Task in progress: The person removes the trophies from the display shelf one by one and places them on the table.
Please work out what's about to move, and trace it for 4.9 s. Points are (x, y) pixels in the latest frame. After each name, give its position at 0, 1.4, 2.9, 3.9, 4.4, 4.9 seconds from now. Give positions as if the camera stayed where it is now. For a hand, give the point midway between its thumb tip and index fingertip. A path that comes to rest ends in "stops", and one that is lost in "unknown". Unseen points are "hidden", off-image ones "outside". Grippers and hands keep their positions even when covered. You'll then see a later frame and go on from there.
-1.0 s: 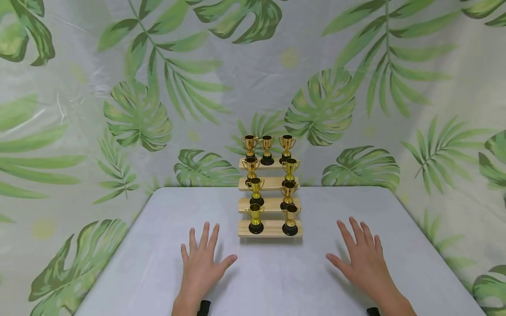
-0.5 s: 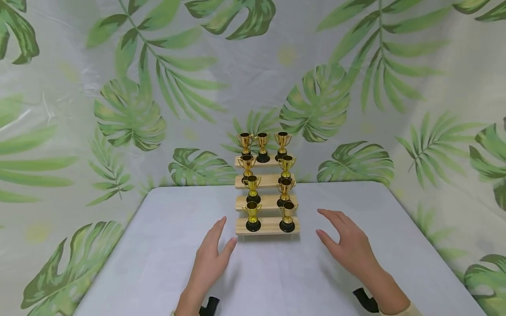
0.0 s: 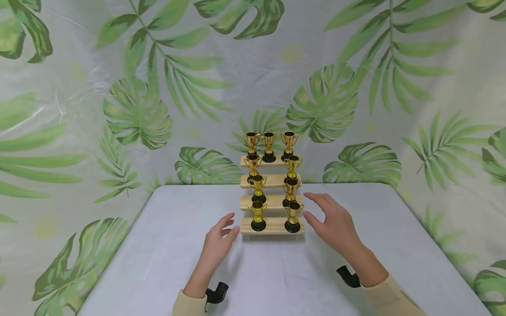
small gold trophy with black base: (293, 217) (293, 217) (304, 209) (321, 202) (322, 205) (322, 210)
right hand: (307, 203) (294, 205) (306, 199) (323, 193) (325, 196) (324, 201)

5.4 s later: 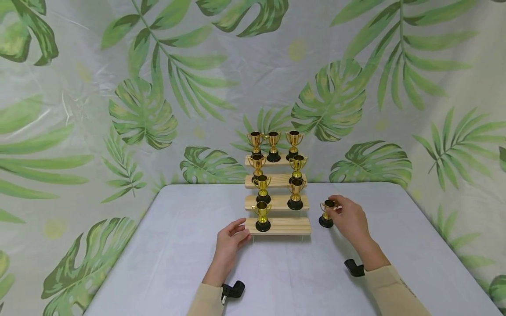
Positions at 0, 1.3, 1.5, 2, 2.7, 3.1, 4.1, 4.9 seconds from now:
right hand: (330, 203) (337, 196) (337, 194) (333, 193) (324, 196) (310, 198) (269, 202) (261, 204)

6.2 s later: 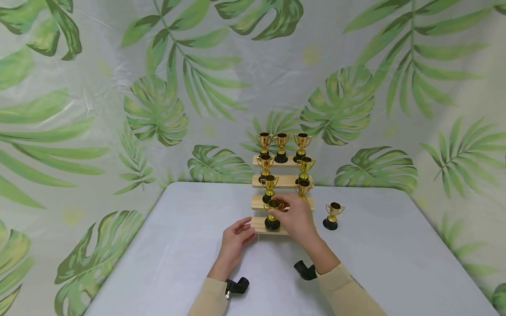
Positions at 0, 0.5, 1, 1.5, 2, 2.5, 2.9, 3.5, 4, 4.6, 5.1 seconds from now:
small gold trophy with black base: (273, 215) (281, 214) (292, 214) (311, 218) (325, 222) (342, 227) (349, 229) (355, 226) (357, 220) stops
right hand: (273, 205) (280, 204) (292, 204) (311, 207) (325, 211) (342, 214) (350, 216) (357, 213) (359, 208) (359, 203) (359, 207)

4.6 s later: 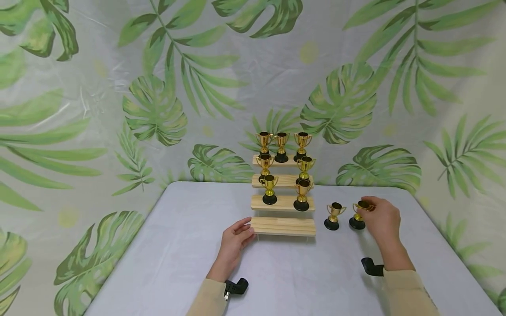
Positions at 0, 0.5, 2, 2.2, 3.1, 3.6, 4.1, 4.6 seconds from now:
right hand: (361, 203) (361, 208) (365, 203) (363, 201) (331, 194) (318, 191) (311, 185) (309, 184)

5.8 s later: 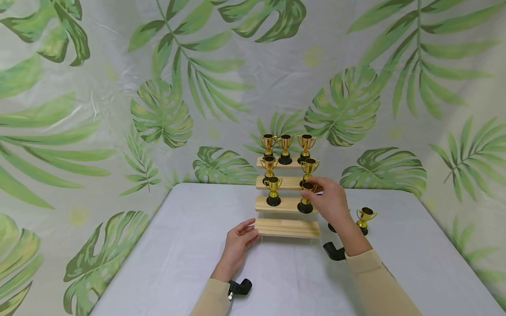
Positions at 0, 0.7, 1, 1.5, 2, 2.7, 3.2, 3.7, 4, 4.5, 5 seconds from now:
small gold trophy with black base: (306, 197) (306, 199) (309, 200) (314, 204) (320, 208) (331, 215) (335, 222) (336, 227) (336, 230) (337, 235) (335, 238)
right hand: (306, 185) (307, 187) (310, 189) (314, 191) (321, 195) (332, 201) (337, 208) (341, 212) (343, 213) (344, 216) (344, 218)

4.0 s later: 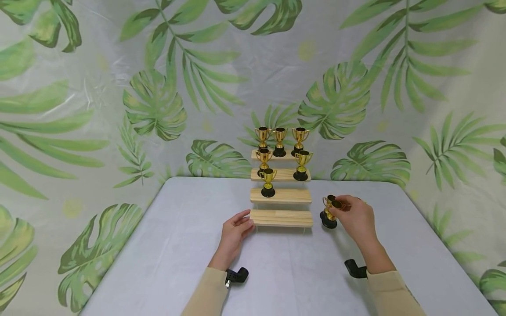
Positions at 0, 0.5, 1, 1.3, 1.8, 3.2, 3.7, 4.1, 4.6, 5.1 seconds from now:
right hand: (335, 203) (336, 206) (335, 208) (334, 208) (335, 208) (325, 198) (308, 188) (296, 181) (280, 173) (269, 169)

